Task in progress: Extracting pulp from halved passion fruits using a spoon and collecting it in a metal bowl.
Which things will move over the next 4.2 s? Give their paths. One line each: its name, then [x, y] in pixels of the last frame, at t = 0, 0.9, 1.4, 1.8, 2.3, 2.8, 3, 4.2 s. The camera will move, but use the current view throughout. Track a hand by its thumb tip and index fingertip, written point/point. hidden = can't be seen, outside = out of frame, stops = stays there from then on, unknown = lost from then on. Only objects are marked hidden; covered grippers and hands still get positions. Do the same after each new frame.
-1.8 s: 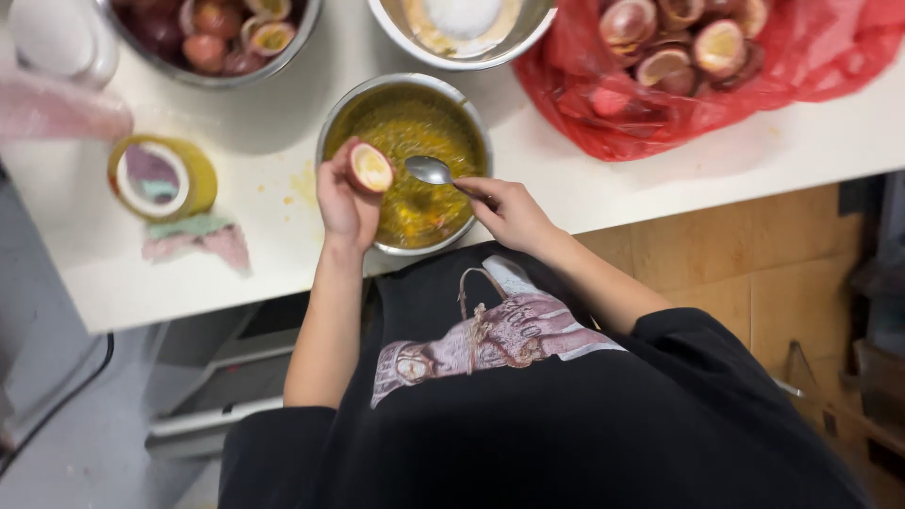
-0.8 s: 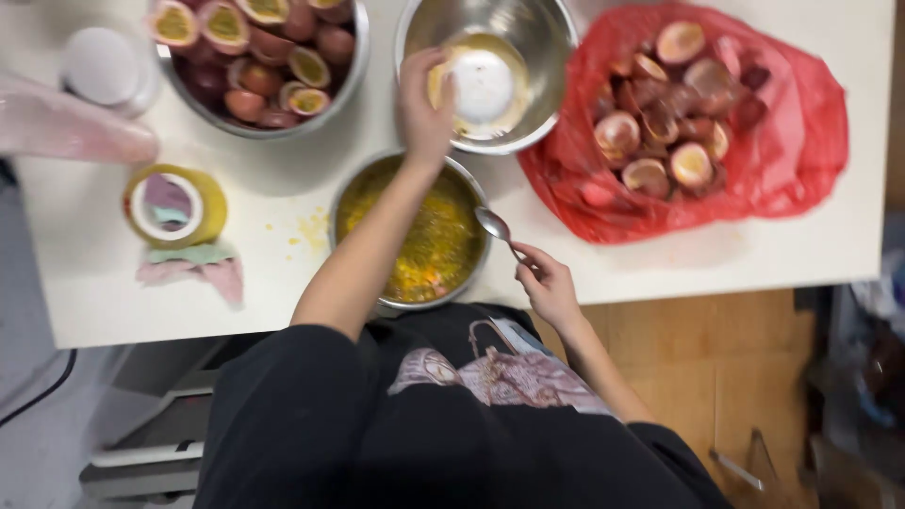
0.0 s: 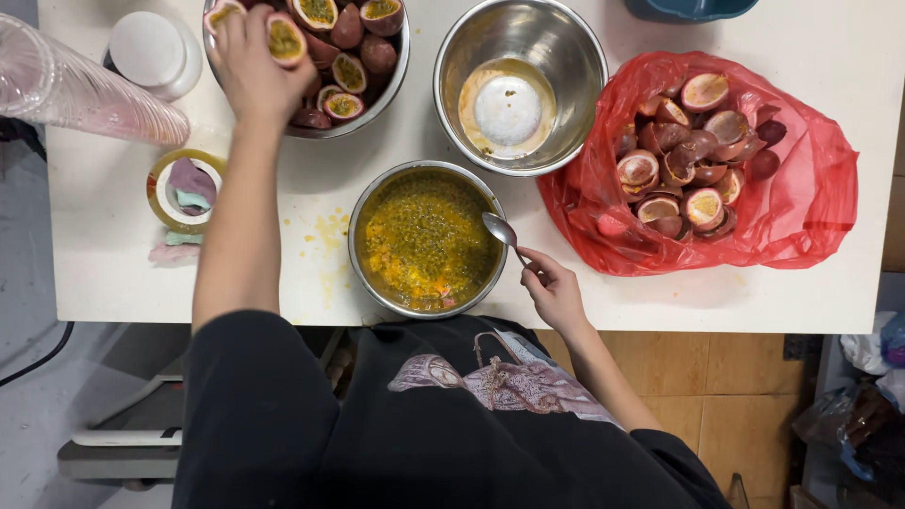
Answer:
metal spoon: [502, 230] [450, 236] [445, 227] [447, 227] [447, 216] [450, 215] [442, 228] [451, 229]
passion fruit half: [284, 40] [415, 226] [425, 224] [431, 211] [431, 206] [434, 212] [428, 203] [410, 210]
left hand: [301, 71]/[276, 27] [397, 203]/[421, 198] [421, 197]/[436, 203] [435, 186]/[445, 198] [429, 184]/[445, 191] [432, 187]/[444, 197] [425, 182]/[437, 191] [414, 195]/[422, 200]
right hand: [525, 274]/[519, 252] [492, 272]/[480, 250] [486, 259]/[470, 238] [482, 252]/[469, 238] [478, 243]/[467, 229] [481, 245]/[470, 230] [474, 252]/[462, 241] [481, 260]/[470, 250]

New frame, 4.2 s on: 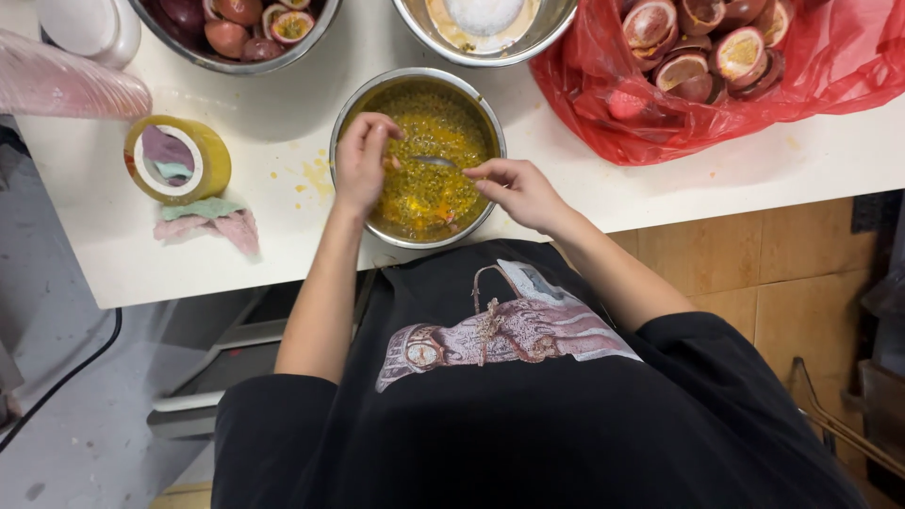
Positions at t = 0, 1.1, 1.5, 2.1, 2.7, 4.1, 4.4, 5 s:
metal spoon: [438, 163] [381, 198] [379, 188] [364, 197] [411, 178] [426, 183] [466, 167] [438, 178]
passion fruit half: [385, 150] [326, 184] [325, 181] [321, 181] [330, 192] [408, 204] [410, 203] [407, 164]
left hand: [386, 131]/[398, 135] [342, 183]/[326, 158] [338, 182]/[324, 155] [330, 183]/[316, 157] [297, 177]/[309, 145] [362, 154]/[372, 160] [402, 194]/[388, 186] [401, 170]/[387, 158]
right hand: [478, 192]/[465, 183] [414, 217]/[396, 205] [419, 210]/[398, 193] [403, 224]/[385, 209] [445, 202]/[429, 189] [468, 207]/[451, 192] [502, 191]/[489, 176] [475, 200]/[461, 185]

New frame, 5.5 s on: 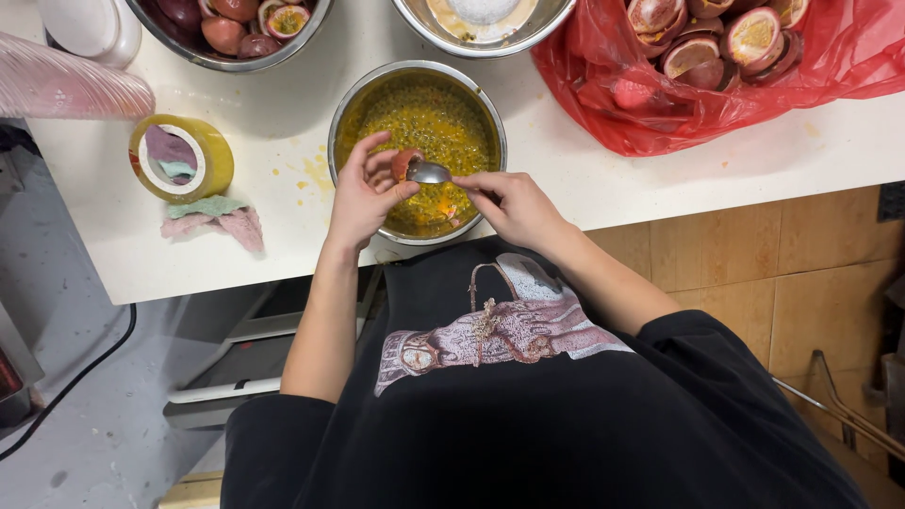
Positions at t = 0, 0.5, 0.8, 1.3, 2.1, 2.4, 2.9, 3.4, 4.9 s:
metal spoon: [431, 174] [443, 168] [439, 125] [448, 120] [442, 118] [446, 120] [445, 184] [468, 182] [461, 161]
passion fruit half: [406, 165] [399, 168] [424, 175] [446, 175] [438, 174] [428, 178] [419, 172] [408, 180] hidden
left hand: [417, 187]/[391, 134] [414, 188]/[384, 146] [447, 198]/[403, 147] [459, 216]/[419, 150] [443, 207]/[418, 156] [445, 208]/[427, 156] [431, 202]/[419, 150] [419, 197]/[413, 152] outside
right hand: [472, 192]/[456, 179] [483, 196]/[469, 178] [448, 192]/[461, 135] [449, 188]/[462, 129] [446, 187]/[466, 121] [459, 185]/[469, 131] [491, 198]/[473, 185] [507, 203]/[489, 189] [503, 187]/[498, 175]

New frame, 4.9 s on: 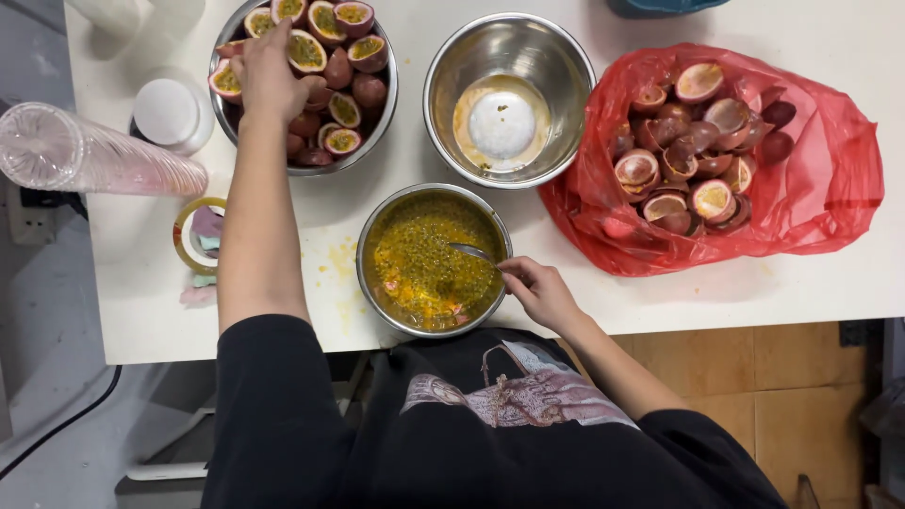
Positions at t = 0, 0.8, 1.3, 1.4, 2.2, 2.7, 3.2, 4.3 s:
metal spoon: [472, 252] [460, 241] [467, 239] [468, 233] [433, 243] [441, 255] [445, 262] [454, 250]
passion fruit half: [305, 51] [309, 64] [313, 59] [340, 99] [420, 247] [422, 252] [423, 256] [438, 247]
left hand: [321, 86]/[285, 21] [305, 87]/[310, 44] [342, 86]/[300, 32] [361, 121]/[330, 78] [445, 266]/[430, 229] [441, 272]/[430, 233] [435, 273]/[431, 237] [443, 262]/[448, 230]
right hand: [506, 277]/[502, 266] [491, 270]/[485, 261] [494, 267]/[487, 260] [495, 265]/[489, 256] [471, 266]/[459, 252] [475, 275]/[466, 266] [476, 279]/[467, 271] [485, 271]/[476, 264]

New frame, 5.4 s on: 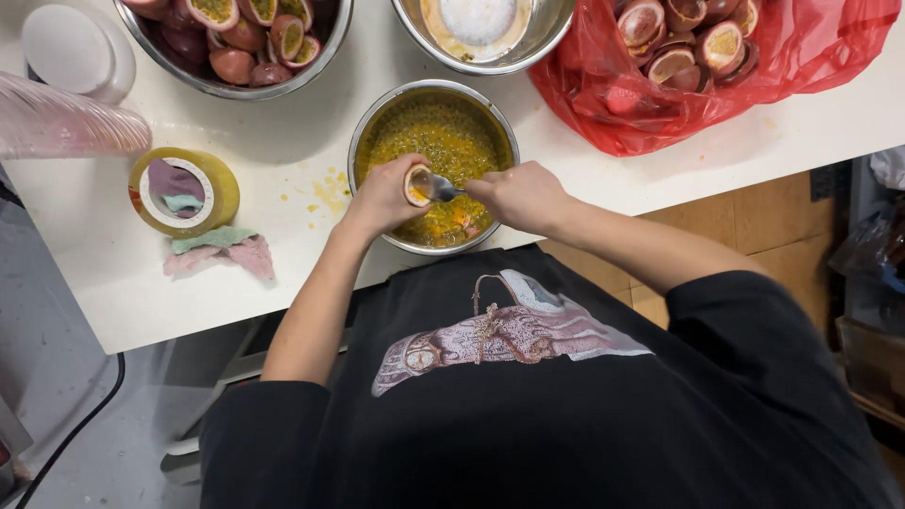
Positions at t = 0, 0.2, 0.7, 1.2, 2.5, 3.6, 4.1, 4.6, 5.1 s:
left hand: [430, 205]/[428, 166] [431, 207]/[428, 168] [433, 198]/[422, 151] [449, 195]/[425, 140] [433, 210]/[428, 160] [436, 223]/[436, 176] [436, 208]/[434, 169] [426, 209]/[421, 163] [422, 217]/[419, 163]
right hand: [480, 199]/[472, 189] [495, 194]/[480, 183] [486, 196]/[479, 183] [487, 194]/[460, 169] [480, 197]/[465, 189] [487, 208]/[475, 200] [490, 204]/[481, 196] [473, 202]/[466, 196] [474, 212]/[465, 212]

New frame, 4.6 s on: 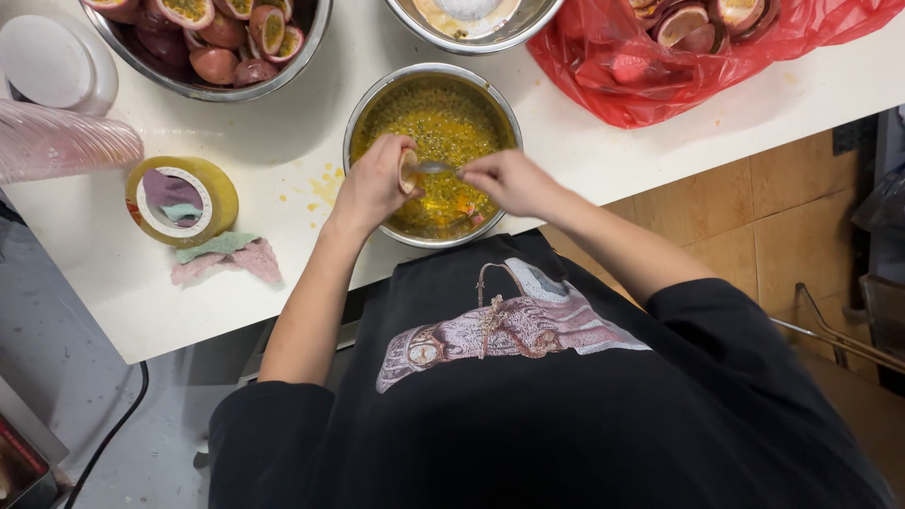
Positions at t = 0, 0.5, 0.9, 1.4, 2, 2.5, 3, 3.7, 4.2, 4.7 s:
metal spoon: [436, 167] [433, 183] [437, 182] [434, 194] [401, 202] [391, 204] [399, 202] [397, 199] [407, 197] [408, 143]
passion fruit half: [407, 170] [406, 169] [402, 169] [377, 195] [364, 197] [363, 199] [361, 200] [367, 200] [357, 194] [417, 196]
left hand: [422, 195]/[412, 149] [418, 205]/[410, 149] [417, 203]/[404, 147] [402, 221]/[369, 165] [385, 220]/[358, 172] [385, 223]/[358, 176] [384, 224]/[356, 176] [388, 223]/[363, 176] [380, 215]/[353, 168] [425, 219]/[409, 171]
right hand: [470, 184]/[463, 178] [472, 195]/[463, 195] [474, 193]/[468, 189] [475, 200]/[467, 198] [443, 223]/[428, 208] [433, 226]/[419, 212] [437, 225]/[425, 211] [433, 224]/[421, 211] [438, 218]/[430, 210] [426, 220]/[438, 159]

